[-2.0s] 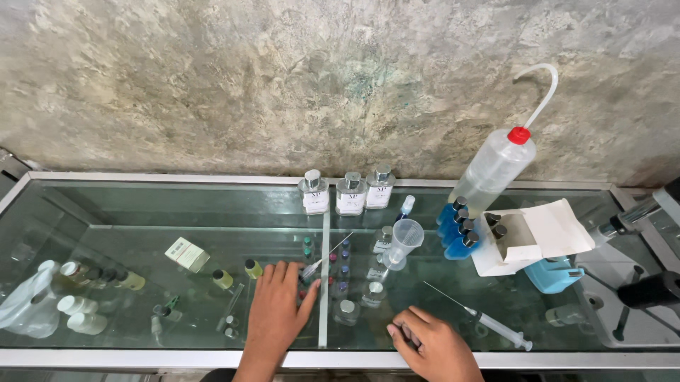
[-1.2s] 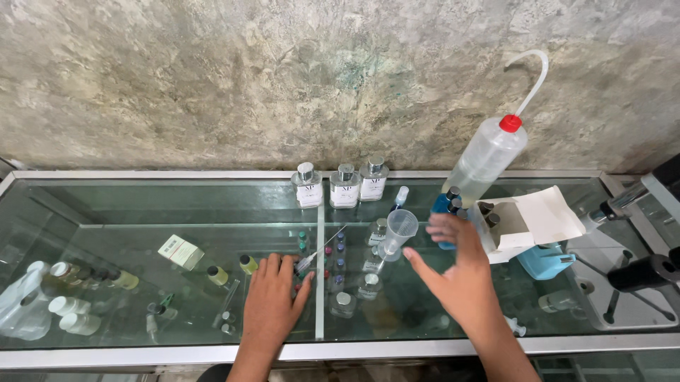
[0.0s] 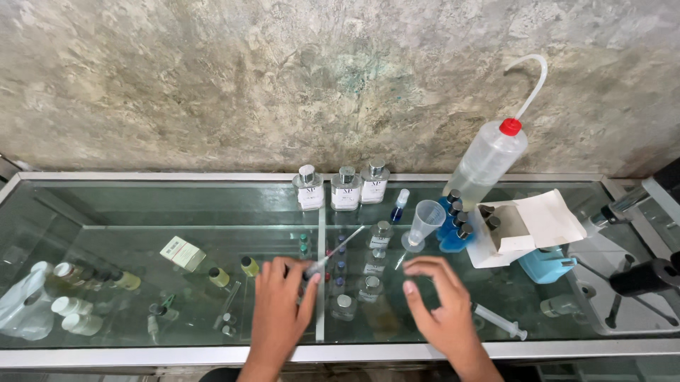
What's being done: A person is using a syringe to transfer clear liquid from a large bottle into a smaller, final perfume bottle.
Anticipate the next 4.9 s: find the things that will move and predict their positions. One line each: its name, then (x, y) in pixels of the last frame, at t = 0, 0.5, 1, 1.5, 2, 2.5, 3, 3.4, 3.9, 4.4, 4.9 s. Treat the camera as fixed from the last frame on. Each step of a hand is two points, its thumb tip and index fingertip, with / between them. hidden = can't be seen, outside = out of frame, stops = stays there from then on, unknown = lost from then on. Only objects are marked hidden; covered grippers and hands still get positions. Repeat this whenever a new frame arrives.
clear syringe with needle: (313, 270) (430, 287) (435, 316) (433, 305) (412, 271) (412, 271) (412, 271) (412, 271) (412, 271) (412, 271) (414, 295)
glass perfume bottle with white label: (374, 186) (374, 186) (377, 189) (385, 169) (361, 277) (369, 278) stops
silver spray cap with dip tube: (377, 166) (377, 166) (376, 158) (375, 150) (363, 264) (374, 266) (374, 266) (373, 265) (375, 267) (328, 232) (304, 253)
left hand: (317, 279)/(313, 269) (402, 296)/(398, 279) (379, 186)/(382, 161) (386, 179)/(374, 153) (363, 286)/(370, 261) (377, 287)/(390, 252) (390, 273)/(371, 265) (366, 277)/(376, 245) (384, 277)/(378, 257) (339, 246)/(326, 220) (312, 263)/(306, 237)
right hand: (408, 283)/(407, 269) (433, 311)/(435, 288) (432, 328)/(429, 310) (425, 316)/(417, 299) (435, 306)/(435, 288) (373, 295)/(379, 265) (373, 295)/(379, 258) (372, 294)/(376, 264) (371, 294)/(377, 267) (377, 304)/(397, 263) (425, 322)/(426, 300)

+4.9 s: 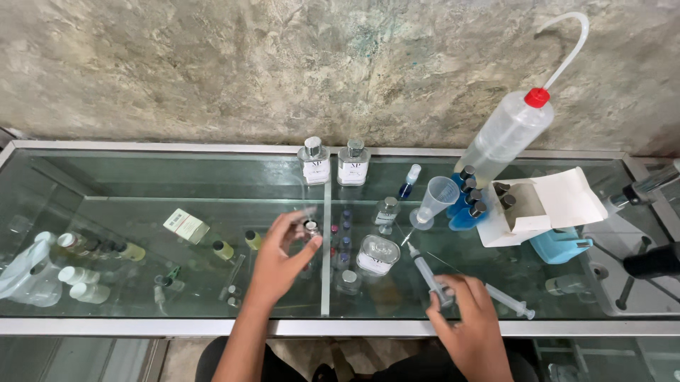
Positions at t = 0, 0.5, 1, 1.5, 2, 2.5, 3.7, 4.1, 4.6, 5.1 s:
clear syringe with needle: (429, 277) (474, 227) (494, 189) (423, 183) (375, 192) (390, 177) (385, 165) (390, 171) (395, 171) (424, 157)
glass perfume bottle with white label: (377, 256) (377, 256) (377, 256) (378, 258) (375, 255) (381, 249) (386, 243) stops
silver spray cap with dip tube: (310, 228) (329, 231) stops
left hand: (319, 239)/(313, 212) (331, 251)/(321, 219) (398, 279)/(367, 228) (396, 269)/(379, 245) (395, 265)/(376, 243) (402, 261)/(382, 243) (404, 254)/(385, 235) stops
right hand: (433, 300)/(435, 278) (519, 226)/(508, 210) (518, 166)/(493, 176) (441, 172)/(418, 182) (377, 176)/(360, 186) (393, 160)/(379, 168) (406, 156)/(393, 161) (416, 161)/(400, 163) (419, 157)/(410, 163) (465, 142)/(448, 143)

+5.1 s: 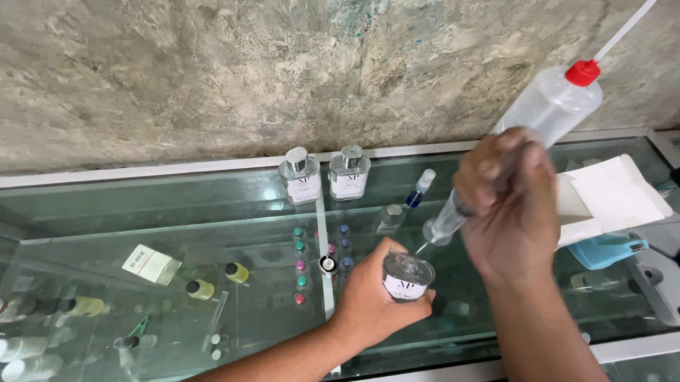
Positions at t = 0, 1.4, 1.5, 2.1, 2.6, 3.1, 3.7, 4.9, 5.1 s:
clear syringe with needle: (489, 186) (605, 150) (604, 152) outside (569, 322) (445, 307) stops
silver spray cap with dip tube: (327, 264) (327, 264) (327, 264) (327, 264) (327, 264) (327, 264) (337, 264) (414, 265) (417, 266)
left hand: (434, 298)/(406, 272) (436, 290)/(415, 268) (436, 290)/(415, 266) (438, 296)/(408, 251) (360, 316)/(327, 272) (346, 285)/(339, 253) (364, 297)/(352, 278) (435, 292)/(443, 254) (448, 295)/(449, 248)
right hand: (536, 151)/(504, 152) (635, 130)/(582, 133) (625, 135)/(586, 133) outside (611, 341)/(604, 317) (463, 349)/(444, 336) (429, 309)/(432, 272) stops

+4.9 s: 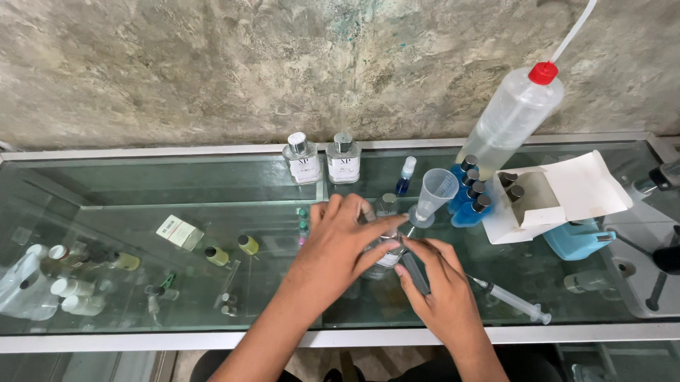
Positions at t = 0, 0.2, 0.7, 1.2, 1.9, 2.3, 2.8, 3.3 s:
glass perfume bottle with white label: (387, 255) (388, 253) (385, 251) (382, 249) (382, 252) (371, 197) (385, 147) (384, 162)
silver spray cap with dip tube: (389, 235) (392, 235) (389, 233) (388, 232) (387, 234) (360, 173) (388, 118) (386, 136)
left hand: (394, 248)/(404, 218) (403, 250)/(409, 213) (388, 245)/(404, 224) (390, 246)/(402, 229) (388, 249)/(400, 226) (369, 213)/(372, 172) (390, 150)/(384, 122) (386, 166)/(383, 139)
right hand: (400, 271)/(404, 240) (401, 270)/(403, 241) (399, 269)/(401, 240) (399, 270)/(399, 242) (400, 268)/(400, 241) (404, 271)/(409, 243) (403, 272)/(405, 254) (402, 271)/(401, 258)

